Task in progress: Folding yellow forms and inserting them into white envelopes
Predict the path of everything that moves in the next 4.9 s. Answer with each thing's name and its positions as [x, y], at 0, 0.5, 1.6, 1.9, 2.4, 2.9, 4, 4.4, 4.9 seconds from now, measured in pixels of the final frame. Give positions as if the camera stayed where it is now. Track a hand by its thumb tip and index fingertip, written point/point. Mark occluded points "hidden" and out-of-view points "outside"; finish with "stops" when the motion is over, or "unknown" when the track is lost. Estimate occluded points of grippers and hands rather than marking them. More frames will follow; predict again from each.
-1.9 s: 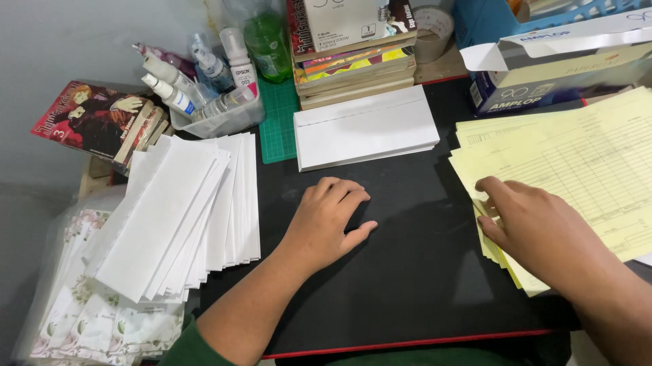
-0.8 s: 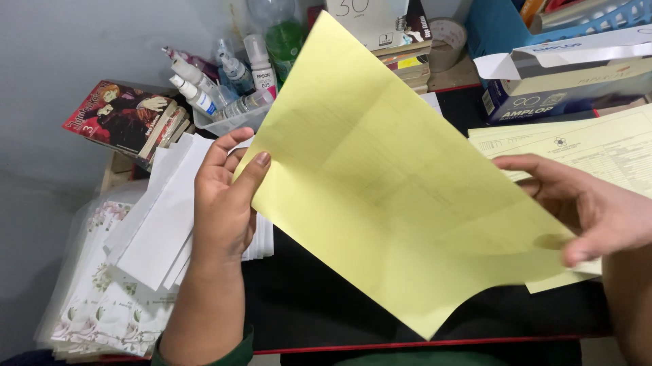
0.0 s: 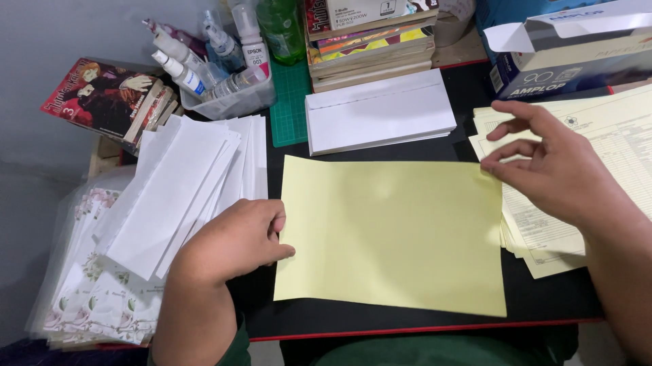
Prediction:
yellow printed form: [391, 234] [394, 232] [377, 228] [369, 225] stops
left hand: [285, 251]/[272, 240] [313, 261]/[300, 247] [367, 257]/[369, 192] [368, 255]/[364, 183] [386, 254]/[371, 176] [388, 253]/[371, 174] [386, 256]/[373, 173] [387, 267]/[373, 173] [387, 265]/[371, 172]
right hand: [489, 165]/[493, 108] [481, 193]/[483, 123] [423, 236]/[410, 202] [399, 236]/[397, 198] [388, 239]/[382, 199] [418, 240]/[405, 187] [435, 259]/[418, 185] [432, 261]/[417, 175] [464, 241]/[425, 192]

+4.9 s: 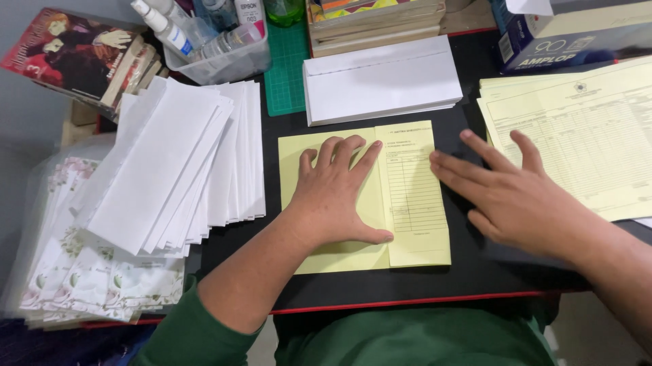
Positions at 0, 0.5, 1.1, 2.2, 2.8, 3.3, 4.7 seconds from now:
yellow printed form: [369, 199] [370, 199] [370, 197] [422, 212] [419, 217] [418, 211] [383, 217]
left hand: [390, 239]/[376, 143] [392, 239]/[378, 144] [392, 214]/[373, 126] [381, 219]/[396, 189] [389, 255]/[390, 178] [387, 237]/[374, 169] [381, 239]/[380, 162]
right hand: [469, 214]/[432, 163] [504, 278]/[467, 256] [425, 204]/[439, 147] [484, 221]/[476, 225] [474, 214]/[472, 214] [469, 220]/[471, 211] [422, 246]/[410, 199]

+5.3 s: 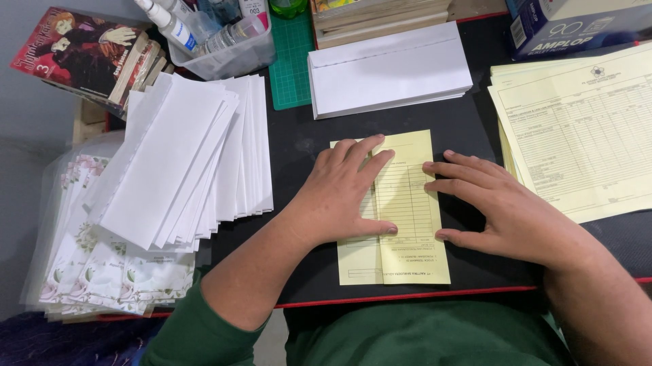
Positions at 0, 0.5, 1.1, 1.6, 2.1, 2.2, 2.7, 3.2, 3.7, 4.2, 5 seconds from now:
yellow printed form: [393, 208] [393, 209] [390, 208] [390, 209] [387, 211] [386, 210] [388, 210] [396, 211] [433, 213] [389, 201] [407, 200]
left hand: [394, 231]/[391, 153] [390, 237]/[387, 154] [384, 267]/[378, 148] [391, 274]/[377, 149] [391, 282]/[375, 147] [389, 282]/[374, 146] [398, 265]/[379, 133] [388, 219]/[366, 107] [309, 158]/[352, 132] [365, 190]/[344, 151] [396, 217]/[410, 171]
right hand: [438, 239]/[422, 191] [435, 240]/[418, 190] [426, 242]/[413, 171] [419, 218]/[422, 148] [429, 255]/[423, 180] [440, 289]/[426, 210] [430, 220]/[440, 164] [421, 214]/[462, 131] [470, 229]/[461, 225] [443, 216]/[424, 204] [433, 223]/[430, 207]

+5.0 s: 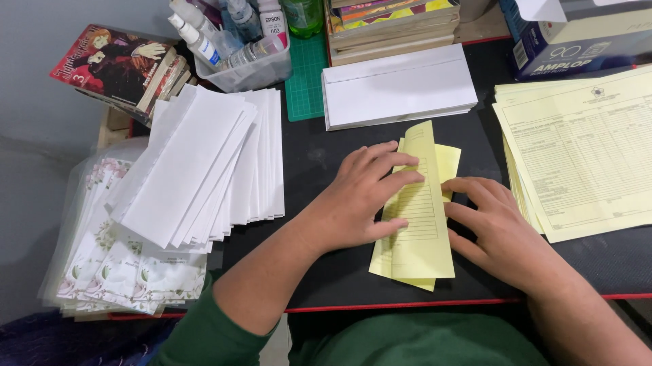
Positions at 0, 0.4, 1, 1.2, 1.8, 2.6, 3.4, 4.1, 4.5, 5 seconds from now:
yellow printed form: [416, 208] [418, 211] [419, 213] [418, 213] [416, 213] [414, 213] [418, 214] [435, 167] [435, 159] [510, 98]
left hand: [405, 224]/[419, 180] [412, 246]/[427, 185] [424, 241]/[435, 179] [419, 236]/[429, 173] [402, 281]/[423, 158] [401, 281]/[408, 147] [421, 229]/[397, 167] [416, 173]/[411, 143] [423, 173]/[420, 178] [358, 130]/[375, 110]
right hand: [441, 231]/[438, 216] [460, 209]/[455, 196] [438, 224]/[442, 202] [433, 229]/[444, 205] [432, 235]/[439, 191] [427, 195]/[404, 149] [437, 181]/[433, 130] [516, 132]/[536, 73] [477, 150]/[454, 117] [518, 106]/[524, 81]

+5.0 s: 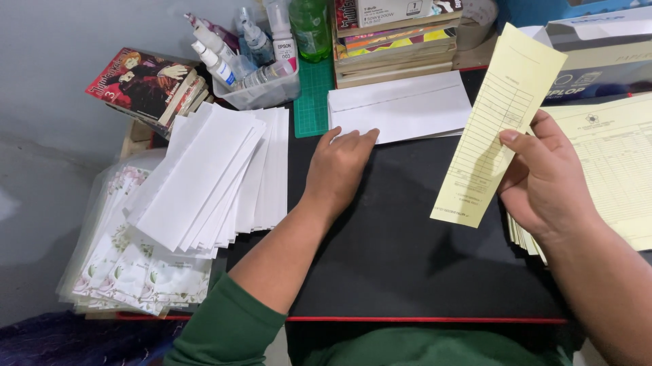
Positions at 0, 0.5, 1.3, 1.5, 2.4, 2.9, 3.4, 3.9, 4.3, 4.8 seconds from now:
yellow printed form: [497, 127] [546, 111] [506, 122] [484, 141] [465, 105] [445, 116] [439, 148] [441, 156] [448, 141] [468, 144]
white envelope: [398, 106] [415, 169] [399, 203] [396, 221] [395, 224] [397, 220] [412, 213] [408, 213] [420, 203] [376, 161]
left hand: [358, 151]/[374, 133] [360, 196]/[372, 198] [360, 176]/[376, 155] [363, 184]/[383, 162] [400, 273]/[399, 204] [393, 262]/[411, 210] [386, 241]/[433, 204] [390, 227]/[438, 207] [395, 207]/[384, 135] [367, 159]/[382, 147]
right hand: [504, 134]/[511, 111] [556, 119]/[550, 95] [496, 143]/[498, 113] [486, 151]/[471, 133] [467, 147]/[475, 121] [470, 157]/[467, 119] [476, 181]/[458, 151] [462, 186]/[440, 175] [463, 185]/[452, 171] [454, 181]/[437, 164]

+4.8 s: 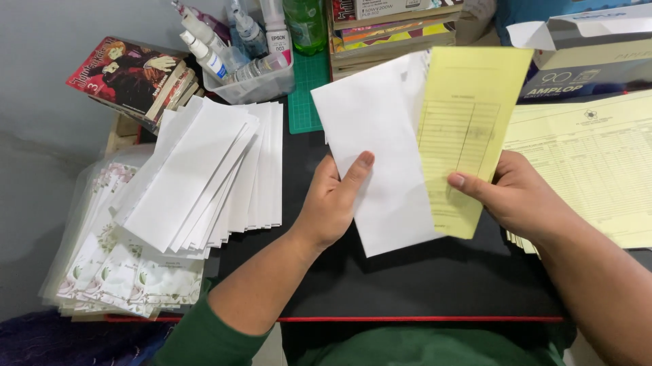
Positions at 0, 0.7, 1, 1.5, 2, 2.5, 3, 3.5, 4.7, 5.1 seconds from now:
yellow printed form: [469, 140] [467, 160] [465, 156] [444, 158] [435, 157] [433, 165] [433, 166] [452, 158] [447, 162] [436, 165]
white envelope: [379, 158] [377, 169] [374, 162] [365, 162] [364, 162] [364, 165] [363, 167] [362, 168] [356, 159] [356, 159]
left hand: [368, 155]/[381, 143] [367, 157]/[378, 134] [363, 153]/[370, 139] [373, 159]/[328, 114] [360, 153]/[332, 113] [348, 151]/[323, 112] [385, 168]/[315, 106] [397, 181]/[312, 106] [389, 181]/[296, 104] [396, 186]/[302, 109]
right hand: [454, 178]/[436, 160] [462, 168]/[443, 158] [463, 168]/[450, 157] [434, 184]/[429, 155] [428, 178]/[434, 134] [429, 181]/[430, 134] [430, 183]/[425, 139] [444, 182]/[441, 134] [432, 198]/[464, 141] [423, 196]/[444, 140]

